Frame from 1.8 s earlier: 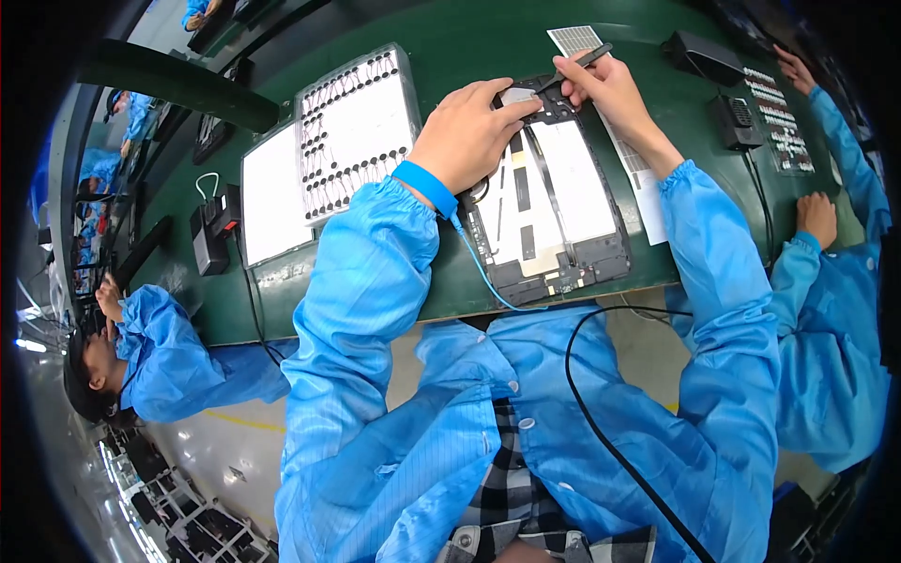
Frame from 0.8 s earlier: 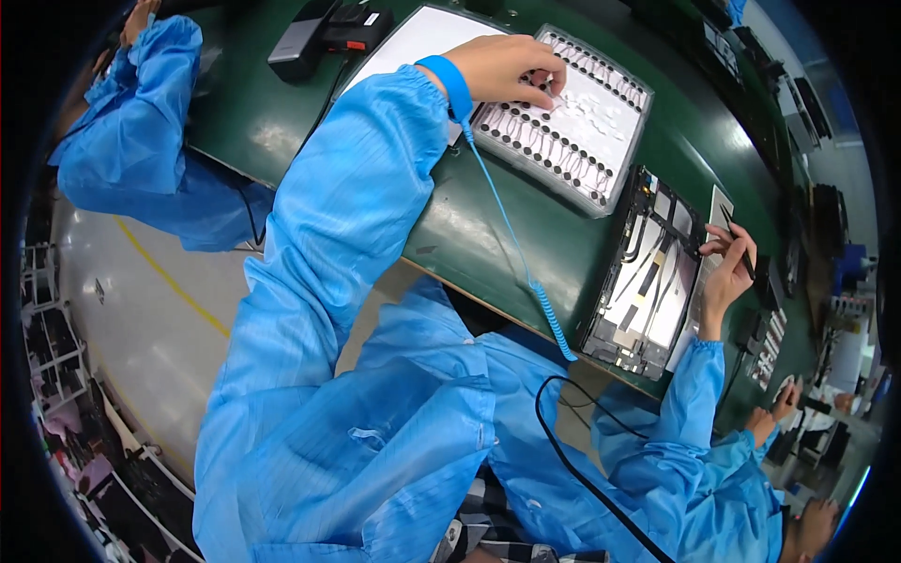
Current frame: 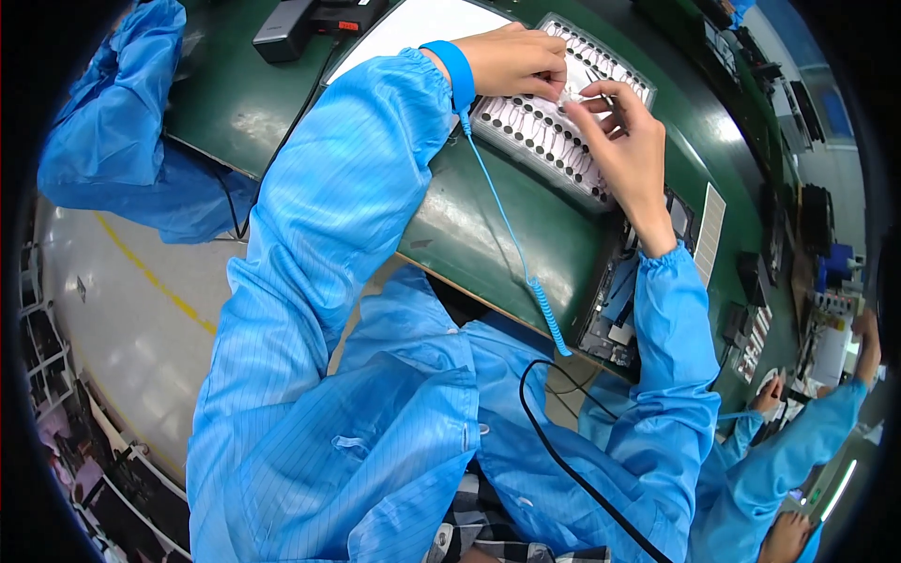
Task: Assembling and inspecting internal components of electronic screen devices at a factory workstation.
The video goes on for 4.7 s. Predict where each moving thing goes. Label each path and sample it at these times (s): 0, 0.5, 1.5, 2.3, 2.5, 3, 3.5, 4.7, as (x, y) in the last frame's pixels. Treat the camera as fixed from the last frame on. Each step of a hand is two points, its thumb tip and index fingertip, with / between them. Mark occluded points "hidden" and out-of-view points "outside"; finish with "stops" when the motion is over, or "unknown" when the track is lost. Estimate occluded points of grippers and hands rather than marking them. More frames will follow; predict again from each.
black tweezers: (605, 93) (606, 101) (653, 109) (647, 106) (645, 105) (669, 108) (693, 112) (704, 235)
small round wired motor: (563, 99) (564, 105) (592, 87) (591, 98) (590, 101) (613, 93) (637, 86) (676, 237)
left hand: (551, 95)/(548, 87) (557, 98)/(556, 89) (590, 83)/(583, 79) (575, 103)/(575, 86) (573, 104)/(573, 89) (565, 105)/(566, 93) (622, 93)/(628, 76) (675, 241)/(670, 232)
right hand: (573, 102)/(587, 89) (571, 110)/(587, 91) (602, 93)/(614, 80) (610, 94)/(620, 78) (613, 97)/(626, 82) (601, 96)/(611, 80) (660, 99)/(673, 87) (681, 234)/(698, 214)

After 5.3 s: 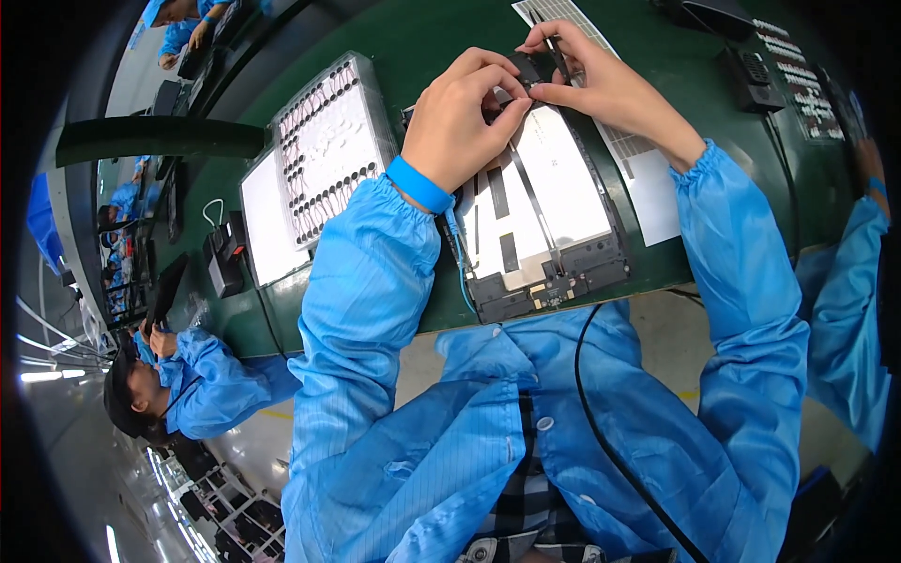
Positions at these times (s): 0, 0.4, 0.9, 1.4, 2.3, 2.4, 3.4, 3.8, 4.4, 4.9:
black tweezers: (555, 52) (566, 32) (663, 196) (694, 109) (644, 91) (658, 65) outside outside hidden hidden
open tablet assembly: (529, 200) (529, 200) (537, 168) (565, 64) (508, 59) (522, 54) outside stops
left hand: (523, 102)/(511, 95) (504, 90)/(487, 71) (501, 200)/(447, 137) (487, 137)/(472, 99) (415, 143)/(405, 107) (412, 148)/(408, 106) (507, 184)/(547, 178) (530, 193)/(560, 206) (543, 211)/(563, 220) (562, 229)/(579, 236)
right hand: (533, 91)/(525, 47) (543, 70)/(545, 33) (615, 209)/(644, 199) (648, 98)/(676, 93) (587, 82)/(617, 66) (607, 57)/(632, 48) unknown

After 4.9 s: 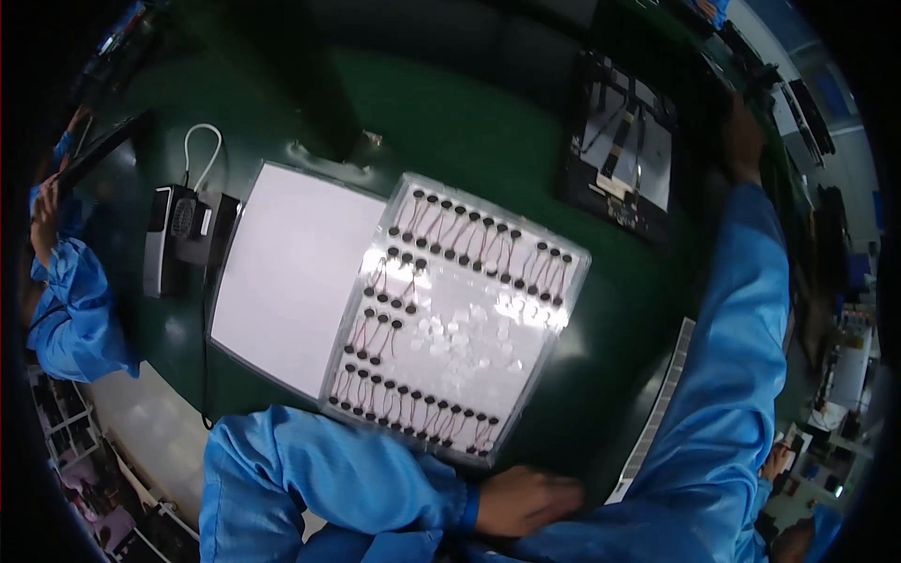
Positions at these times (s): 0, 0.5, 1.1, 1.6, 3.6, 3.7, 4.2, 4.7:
black tweezers: hidden hidden hidden (737, 399) (668, 374) (655, 353) (641, 352) (669, 367)
open tablet assembly: (732, 73) (827, 341) (599, 457) (573, 412) (570, 460) stops
left hand: (567, 512)/(566, 510) (589, 449)/(608, 444) (566, 485)/(591, 410) (547, 446)/(547, 371) (571, 387)/(600, 332) (563, 398)/(593, 353) (561, 402)/(580, 375) (562, 402)/(578, 380)
right hand: (726, 106)/(728, 88) (809, 383)/(832, 375) (735, 447)/(740, 419) (745, 402)/(740, 362) (672, 382)/(655, 362) (650, 349)/(633, 340) (640, 351)/(629, 339) (653, 360)/(640, 360)

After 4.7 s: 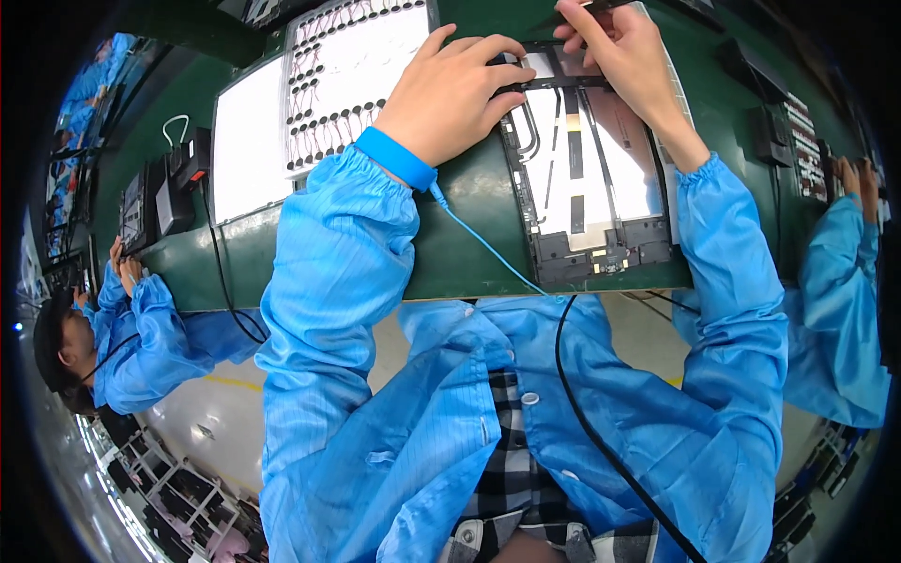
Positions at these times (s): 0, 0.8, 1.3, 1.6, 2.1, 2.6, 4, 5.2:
black tweezers: (591, 7) (716, 143) (723, 144) (726, 150) (727, 155) (757, 138) (631, 32) (655, 23)
left hand: (520, 93)/(525, 72) (669, 159)/(673, 106) (669, 146)/(669, 123) (673, 139)/(671, 126) (675, 144)/(670, 125) (682, 175)/(693, 156) (584, 96)/(581, 53) (584, 94)/(590, 61)
right hand: (563, 5)/(562, 20) (690, 158)/(695, 121) (694, 149)/(702, 118) (695, 149)/(705, 124) (697, 146)/(702, 123) (738, 128)/(724, 123) (626, 26)/(615, 33) (652, 19)/(636, 10)

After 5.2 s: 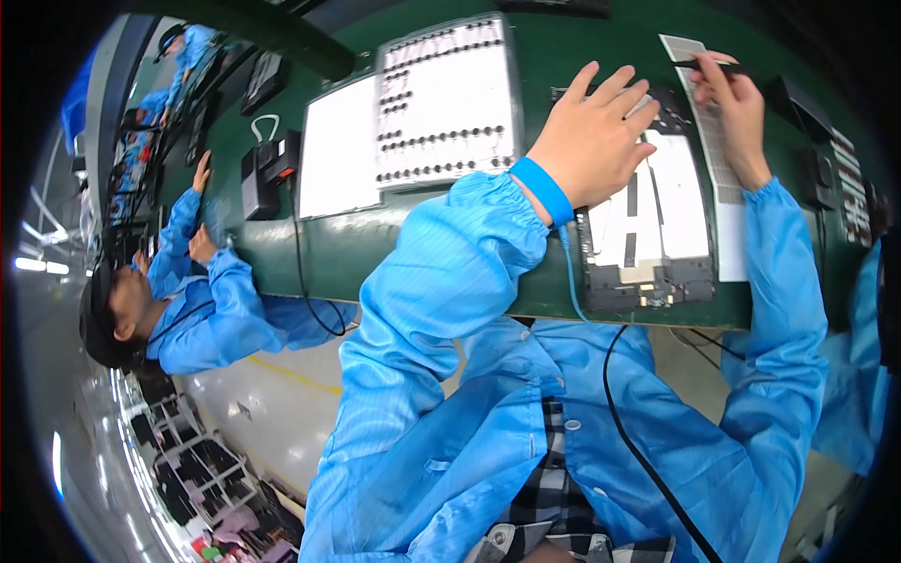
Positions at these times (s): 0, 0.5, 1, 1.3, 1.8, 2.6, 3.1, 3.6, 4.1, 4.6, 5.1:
black tweezers: (708, 66) (720, 71) (712, 73) (705, 74) (709, 75) (706, 84) (629, 110) (664, 116) (655, 128) (686, 120) (699, 99)
small round wired motor: hidden hidden (498, 46) (493, 42) (490, 44) (507, 52) (585, 102) (601, 104) (597, 117) (603, 106) (627, 79)
left hand: (643, 139)/(649, 107) (451, 60)/(449, 42) (499, 51)/(493, 41) (494, 44)/(489, 39) (492, 46)/(489, 37) (503, 55)/(497, 45) (570, 103)/(564, 76) (584, 110)/(585, 104) (583, 119)/(580, 118) (575, 117)/(571, 117) (437, 68)/(428, 67)
right hand: (705, 62)/(692, 53) (716, 65)/(704, 56) (704, 68)/(693, 60) (698, 71)/(688, 62) (689, 73)/(680, 64) (690, 82)/(675, 69) (592, 114)/(587, 88) (610, 117)/(618, 93) (604, 129)/(609, 105) (612, 115)/(627, 93) (638, 91)/(647, 70)

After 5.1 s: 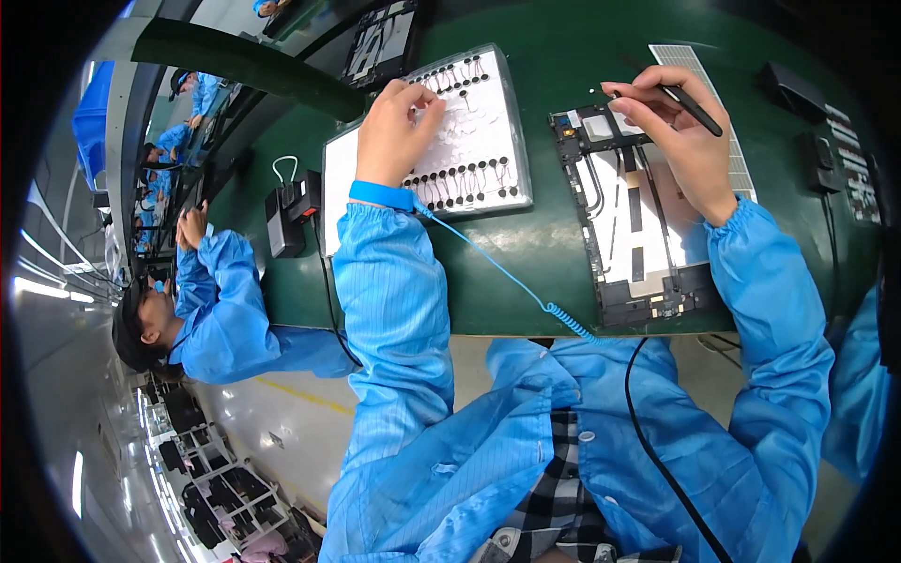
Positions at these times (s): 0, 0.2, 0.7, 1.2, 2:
black tweezers: (684, 103) (695, 75) (716, 109) (708, 95) (682, 107)
small round wired motor: (614, 94) (628, 71) (668, 122) (665, 125) (654, 132)
left hand: (439, 103)/(431, 102) (461, 87)/(456, 85) (650, 125)/(646, 102) (657, 137)/(648, 133) (648, 139)/(637, 134)
right hand: (625, 105)/(631, 82) (645, 78)/(650, 61) (680, 125)/(682, 108) (681, 121)/(677, 92) (656, 127)/(652, 92)

